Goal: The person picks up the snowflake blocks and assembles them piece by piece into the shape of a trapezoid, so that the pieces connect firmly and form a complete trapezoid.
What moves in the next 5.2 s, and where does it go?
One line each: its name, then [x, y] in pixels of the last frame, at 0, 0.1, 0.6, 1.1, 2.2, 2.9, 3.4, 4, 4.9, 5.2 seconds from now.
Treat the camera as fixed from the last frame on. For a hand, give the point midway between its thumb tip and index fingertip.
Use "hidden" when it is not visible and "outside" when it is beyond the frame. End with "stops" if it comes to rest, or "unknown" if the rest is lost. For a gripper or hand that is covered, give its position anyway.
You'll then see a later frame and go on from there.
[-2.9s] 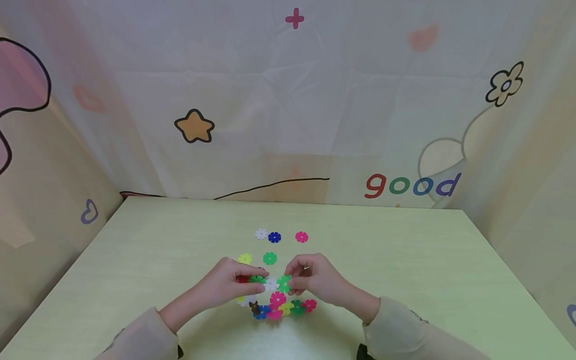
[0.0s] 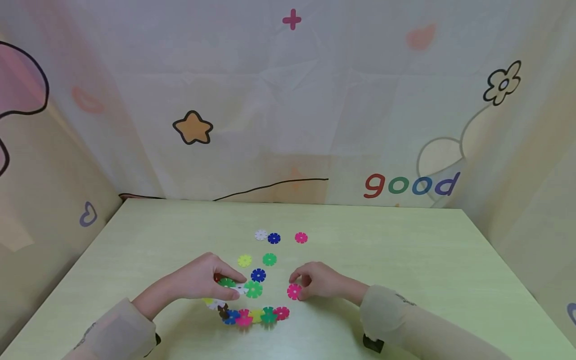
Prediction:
multicolored snowflake block assembly: [234, 308] [234, 308] [237, 307] [254, 296] [269, 293] [270, 294] [270, 292] [273, 293] [239, 290] [232, 290]
green snowflake block: [254, 289] [254, 289] [256, 287] [272, 277] [285, 282] [286, 283] [285, 280] [282, 284] [246, 276] [238, 276]
pink snowflake block: [294, 291] [295, 292] [303, 287] [302, 274] [301, 281] [300, 283] [299, 280] [296, 282] [259, 275] [252, 275]
right hand: [297, 283] [298, 284] [306, 277] [304, 264] [301, 270] [301, 272] [300, 269] [298, 271] [301, 240] [284, 247]

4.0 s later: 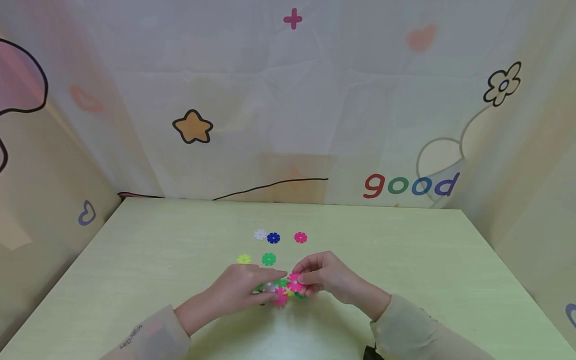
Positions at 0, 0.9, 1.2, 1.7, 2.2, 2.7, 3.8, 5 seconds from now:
multicolored snowflake block assembly: [273, 293] [238, 290] [231, 290] [226, 291] [228, 290] [237, 290] [257, 291] [262, 296]
green snowflake block: [282, 284] [245, 276] [237, 276] [231, 276] [234, 274] [245, 272] [265, 273] [268, 279]
pink snowflake block: [296, 282] [259, 275] [252, 275] [246, 274] [248, 273] [258, 272] [279, 273] [280, 278]
green snowflake block: [268, 259] [268, 259] [268, 259] [268, 259] [281, 262] [302, 261] [294, 273] [293, 277]
left hand: [288, 281] [253, 275] [246, 275] [242, 275] [242, 274] [252, 272] [270, 273] [276, 275]
right hand: [298, 271] [301, 240] [283, 247] [273, 253] [285, 256] [307, 253] [301, 264] [297, 270]

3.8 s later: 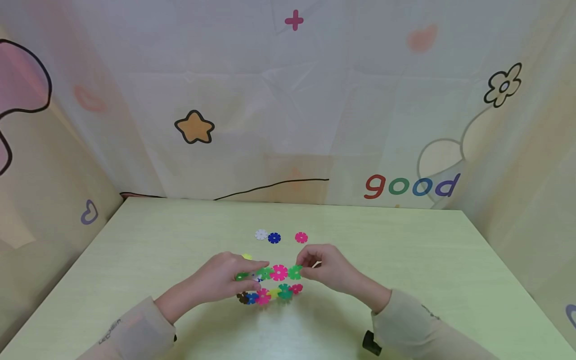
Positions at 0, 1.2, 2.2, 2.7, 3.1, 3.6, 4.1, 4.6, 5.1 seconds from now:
multicolored snowflake block assembly: [257, 290] [262, 295] [269, 300] [249, 297] [230, 296] [229, 297] [229, 297] [231, 296] [238, 294]
green snowflake block: [265, 273] [269, 278] [272, 279] [251, 276] [232, 276] [232, 277] [232, 277] [234, 277] [241, 274]
pink snowflake block: [280, 273] [281, 277] [285, 278] [263, 275] [245, 275] [245, 276] [245, 276] [247, 276] [254, 273]
green snowflake block: [295, 272] [294, 276] [298, 274] [277, 271] [258, 270] [258, 271] [258, 271] [259, 271] [267, 270]
pink snowflake block: [301, 237] [301, 237] [301, 237] [301, 237] [301, 237] [301, 238] [304, 240] [306, 242] [305, 250]
left hand: [271, 272] [277, 274] [296, 276] [275, 273] [258, 274] [257, 274] [257, 275] [259, 275] [266, 274]
right hand: [301, 264] [298, 269] [301, 268] [306, 241] [307, 231] [303, 234] [306, 238] [311, 239] [307, 245]

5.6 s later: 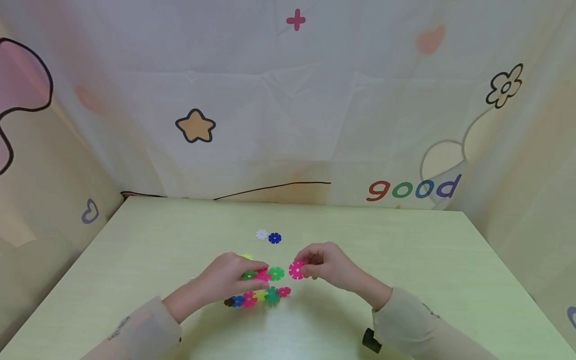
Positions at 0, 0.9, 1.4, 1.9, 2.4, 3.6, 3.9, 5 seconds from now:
multicolored snowflake block assembly: [247, 295] [255, 293] [258, 295] [259, 297] [261, 298] [261, 292] [262, 290] [264, 295]
pink snowflake block: [263, 275] [268, 278] [271, 280] [273, 280] [272, 282] [269, 269] [270, 270] [273, 274]
green snowflake block: [276, 273] [281, 277] [285, 280] [286, 280] [286, 281] [284, 270] stops
pink snowflake block: [298, 270] [297, 276] [299, 279] [301, 282] [300, 283] [306, 271] [301, 270] [301, 273]
left hand: [274, 275] [279, 276] [282, 278] [284, 279] [284, 279] [284, 269] stops

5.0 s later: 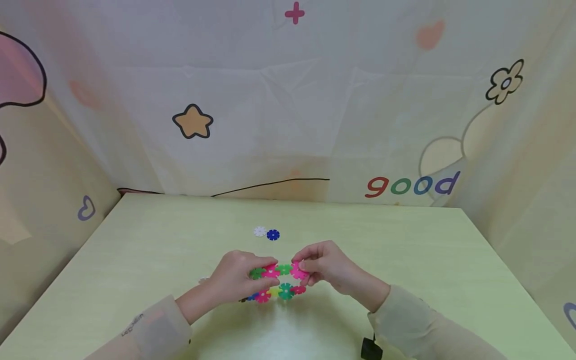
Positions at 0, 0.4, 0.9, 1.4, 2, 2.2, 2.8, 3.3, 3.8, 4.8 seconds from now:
pink snowflake block: [271, 271] [270, 272] [269, 268] [264, 267] [268, 267] [270, 269] [272, 274] [274, 272] [277, 273] [277, 284]

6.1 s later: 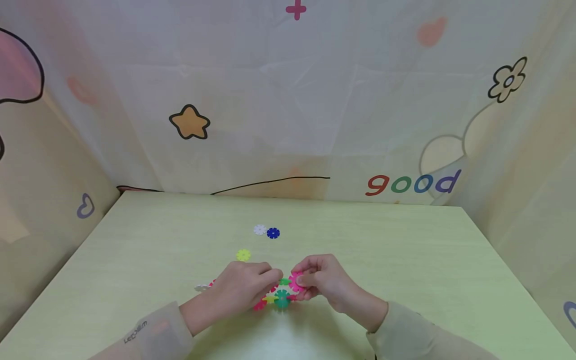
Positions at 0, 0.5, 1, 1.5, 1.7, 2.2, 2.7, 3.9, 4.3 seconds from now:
multicolored snowflake block assembly: [261, 302] [261, 301] [262, 301] [232, 300] [217, 299] [206, 298] [205, 299] [233, 306] [235, 308]
pink snowflake block: [273, 288] [273, 288] [253, 283] [233, 278] [226, 276] [215, 275] [214, 275] hidden hidden
green snowflake block: [284, 282] [283, 281] [278, 279] [252, 273] [237, 272] [226, 270] [225, 271] [256, 279] [260, 279]
pink snowflake block: [298, 282] [296, 280] [291, 279] [265, 271] [249, 271] [239, 268] [238, 269] [270, 278] [273, 280]
dark blue snowflake block: [274, 233] [274, 233] [274, 233] [274, 233] [274, 233] [273, 234] [278, 243] [286, 275] [287, 278]
left hand: [281, 275] [282, 274] [291, 271] [267, 269] [253, 268] [243, 265] [241, 267] [271, 274] [274, 276]
right hand: [298, 271] [296, 269] [290, 261] [289, 239] [284, 229] [277, 228] [283, 240] [291, 267] [290, 269]

